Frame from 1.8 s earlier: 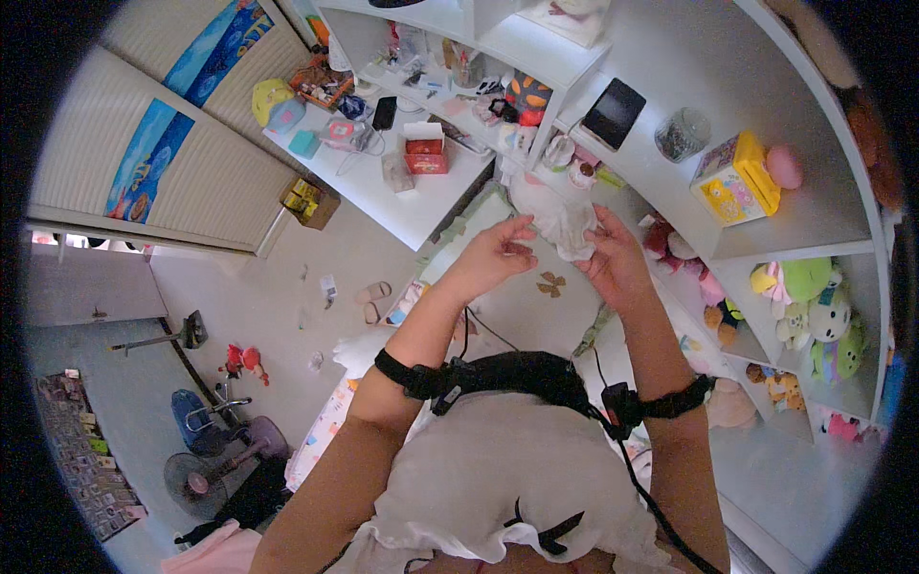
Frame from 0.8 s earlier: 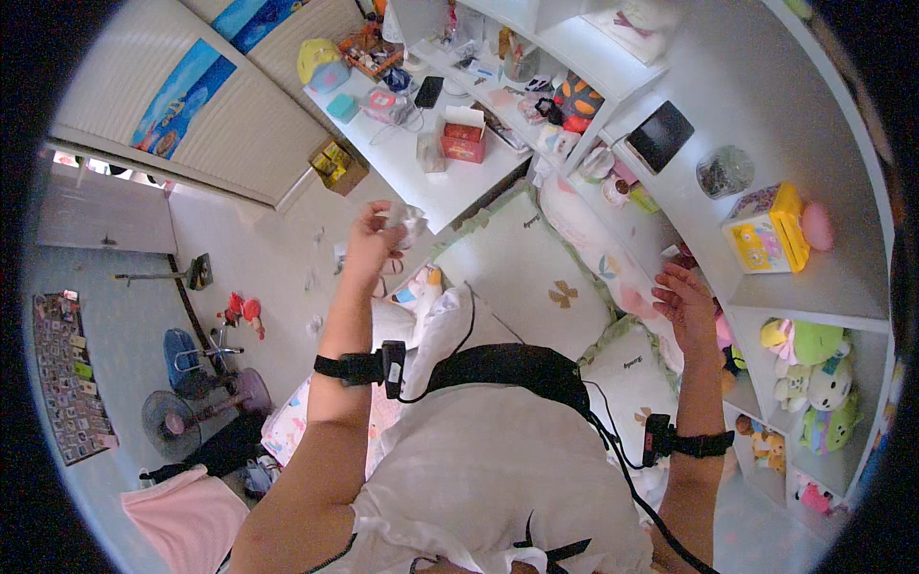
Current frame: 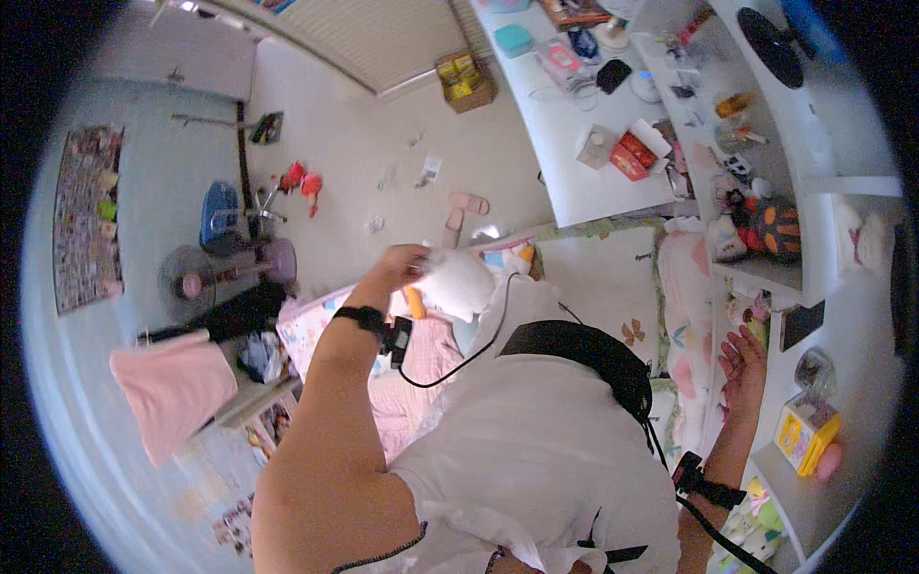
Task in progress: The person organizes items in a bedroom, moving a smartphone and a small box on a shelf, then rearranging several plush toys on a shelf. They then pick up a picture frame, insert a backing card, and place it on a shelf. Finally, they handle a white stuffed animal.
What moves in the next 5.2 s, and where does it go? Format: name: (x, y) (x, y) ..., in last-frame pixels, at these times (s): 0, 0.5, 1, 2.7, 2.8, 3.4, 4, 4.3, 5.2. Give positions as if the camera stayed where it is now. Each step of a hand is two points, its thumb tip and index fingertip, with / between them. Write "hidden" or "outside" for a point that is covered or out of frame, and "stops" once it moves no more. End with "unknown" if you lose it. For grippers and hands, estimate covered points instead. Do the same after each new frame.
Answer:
left hand: (424, 255)/(427, 254) (471, 193)/(470, 184) (412, 248)/(411, 241) (441, 248)/(441, 245) (440, 248)/(440, 245) (458, 244)/(457, 241) (448, 249)/(448, 244) (445, 257)/(445, 254) (440, 253)/(439, 250)
right hand: (743, 338)/(742, 326) (797, 322)/(806, 331) (796, 291)/(816, 319) (777, 319)/(769, 342) (776, 319)/(768, 342) (798, 331)/(772, 346) (792, 330)/(771, 340) (806, 325)/(810, 325) (793, 337)/(796, 332)

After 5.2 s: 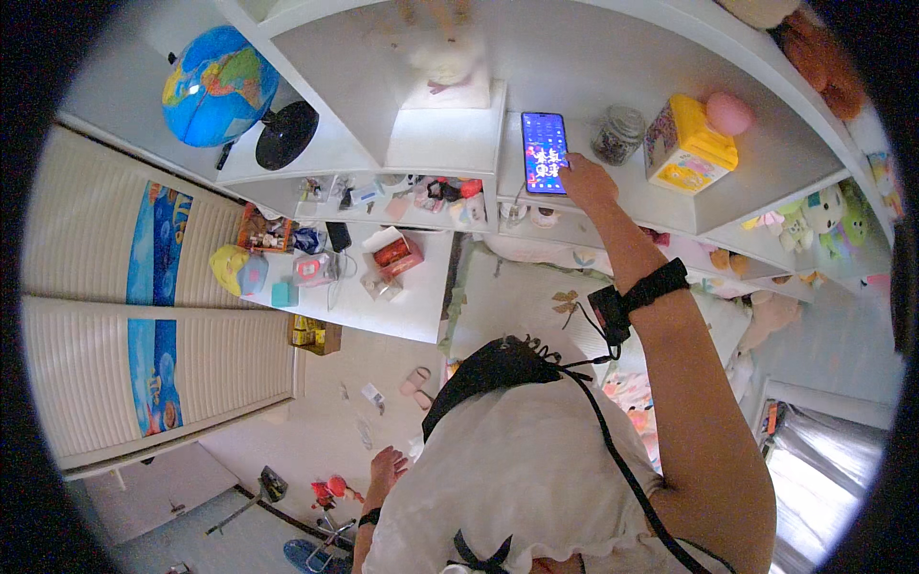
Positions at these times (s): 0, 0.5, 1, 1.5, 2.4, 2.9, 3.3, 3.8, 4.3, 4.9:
dark gray cloth: hidden hidden hidden (777, 412) (777, 412) (777, 412) (777, 412) (776, 418) (793, 430) (681, 534)
left hand: (391, 451)/(393, 448) (372, 417)/(375, 412) (420, 324)/(420, 315) (645, 347)/(641, 326) (760, 430)/(759, 425) (777, 426)/(775, 420) (770, 425)/(771, 418) (780, 410)/(785, 409) (801, 422)/(804, 421) (757, 453)/(763, 454)
right hand: (566, 171)/(571, 158) (663, 287)/(666, 272) (698, 475)/(706, 467) (657, 535)/(668, 522) (700, 547)/(702, 542) (719, 538)/(718, 535) (709, 532)/(709, 529) (701, 482)/(706, 484) (717, 487)/(723, 488) (685, 538)/(681, 539)

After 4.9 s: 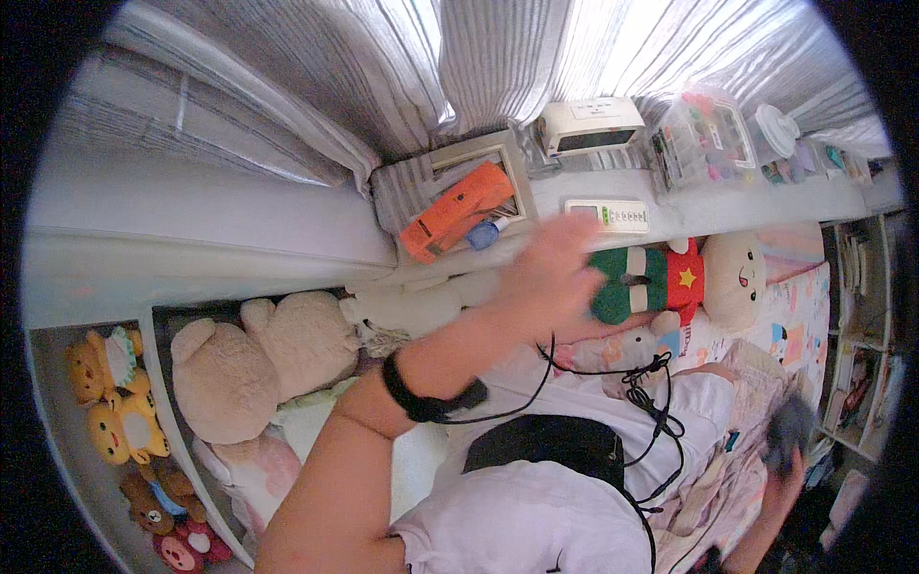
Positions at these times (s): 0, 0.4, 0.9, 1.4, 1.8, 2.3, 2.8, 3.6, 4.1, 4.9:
long orange box: (457, 211) (464, 193) (556, 300) (622, 336) (640, 344) (653, 351) (647, 352) (636, 230) (618, 190) (617, 178)
white paper sachets: hidden hidden (448, 197) (469, 179) (440, 158) (429, 140) (460, 177) (489, 214) (479, 187) (419, 191)
small blue bottle: (485, 234) (485, 234) (485, 234) (485, 234) (485, 234) (485, 234) (485, 234) (485, 234) (485, 234) (553, 173)
left hand: (593, 279)/(599, 227) (475, 214)/(450, 179) (533, 316)/(539, 273) (454, 205)/(450, 175) (422, 169)/(418, 146) (417, 155)/(410, 139) (443, 189)/(435, 177) (467, 222)/(467, 205) (458, 204)/(457, 187) (428, 223)/(414, 215)
right hand: (795, 462)/(796, 444) (785, 528)/(784, 520) (683, 361)/(679, 325) (660, 336)/(652, 317) (668, 352)/(664, 331) (676, 360)/(672, 340) (682, 359)/(676, 343) (679, 237)/(671, 228) (646, 222)/(675, 199) (560, 187)/(561, 161)

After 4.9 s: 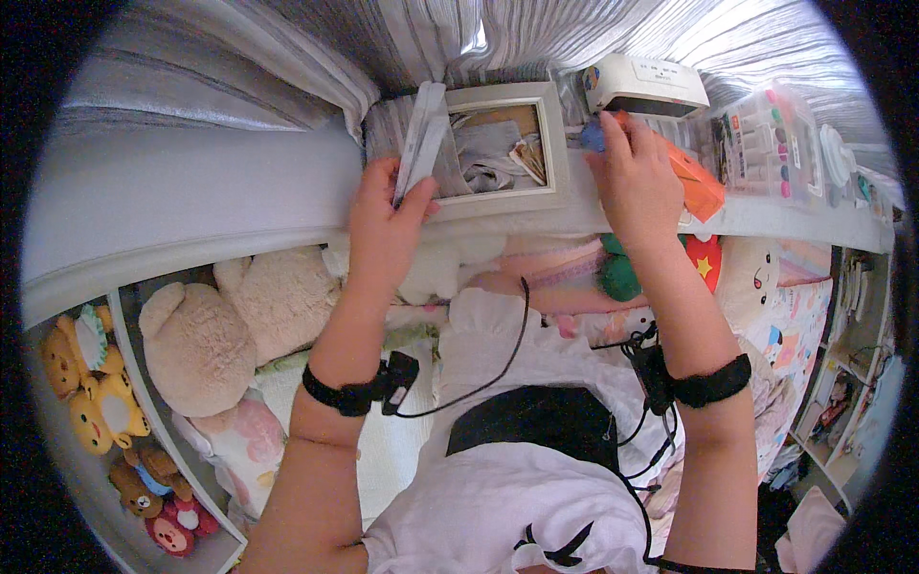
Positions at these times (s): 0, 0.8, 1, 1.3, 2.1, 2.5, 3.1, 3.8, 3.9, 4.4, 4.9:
white paper sachets: (421, 141) (350, 193) (357, 173) (453, 124) (460, 98) (459, 104) (458, 113) stops
small blue bottle: (593, 136) (575, 163) stops
white picture frame: (471, 149) (535, 145) (636, 175) (691, 280) (690, 340) (691, 339) (680, 327) (722, 316) (718, 342) (754, 432) hidden
brown backing board with stand: (495, 119) (495, 119) (495, 119) (495, 119) (484, 125) (494, 80) (648, 280) (645, 277) (618, 254) (722, 357) hidden
clear plastic pane: (409, 146) (469, 133) (564, 166) (561, 245) stops
left hand: (429, 181)/(411, 169) (384, 231)/(368, 211) (385, 216)/(373, 197) (438, 156)/(423, 142) (488, 159)/(504, 121) (465, 89)/(468, 74) (603, 251)/(578, 172) (532, 349)/(510, 267) (494, 345)/(472, 253) (651, 346)/(645, 287) unknown
right hand: (599, 154)/(605, 124) (652, 173)/(630, 174) (740, 237)/(713, 233) (763, 326)/(744, 319) (741, 378)/(728, 373) (744, 379)/(729, 373) (736, 377)/(723, 368) (735, 392)/(743, 372) (747, 393)/(761, 382) (773, 452)/(800, 429) unknown

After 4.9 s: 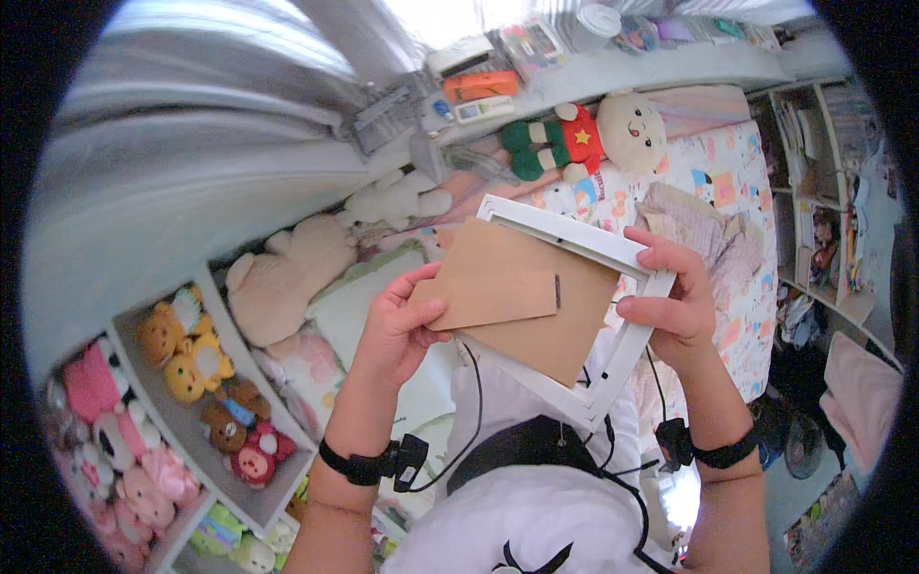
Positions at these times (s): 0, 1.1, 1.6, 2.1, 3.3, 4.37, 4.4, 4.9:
white picture frame: (560, 306) outside outside outside outside outside outside outside
brown backing board with stand: (520, 298) outside outside outside outside outside outside outside
left hand: (436, 301)/(439, 268) outside/(385, 564) outside outside outside outside outside outside
right hand: (616, 320)/(622, 310) outside outside outside outside outside outside outside

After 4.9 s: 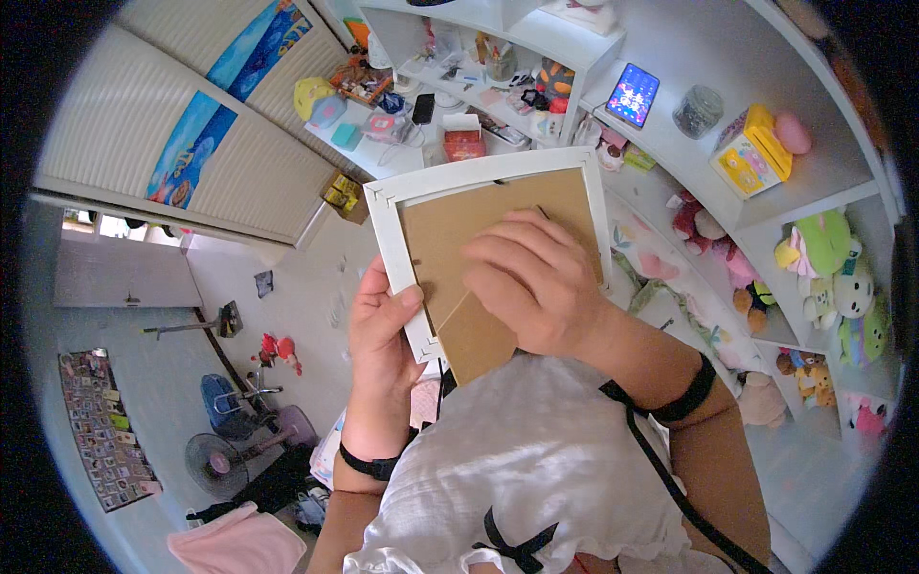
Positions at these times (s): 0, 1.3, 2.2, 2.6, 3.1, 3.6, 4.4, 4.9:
white picture frame: (491, 251) (509, 195) (509, 185) (507, 183) (507, 180) (495, 186) (503, 188) (511, 190)
brown backing board with stand: (497, 258) (504, 197) (510, 186) (507, 186) (509, 182) (519, 186) (539, 176) (518, 185)
left hand: (418, 290)/(409, 241) (407, 221)/(420, 197) (424, 223)/(431, 192) (426, 225)/(427, 196) (429, 228)/(428, 193) (452, 232)/(429, 177) (462, 230)/(438, 174) (456, 233)/(443, 184)
right hand: (489, 294)/(484, 276) (608, 202)/(581, 169) (612, 197)/(611, 151) (607, 206)/(620, 175) (600, 213)/(610, 170) (613, 203)/(605, 172) (636, 189)/(622, 182) (618, 185)/(614, 182)

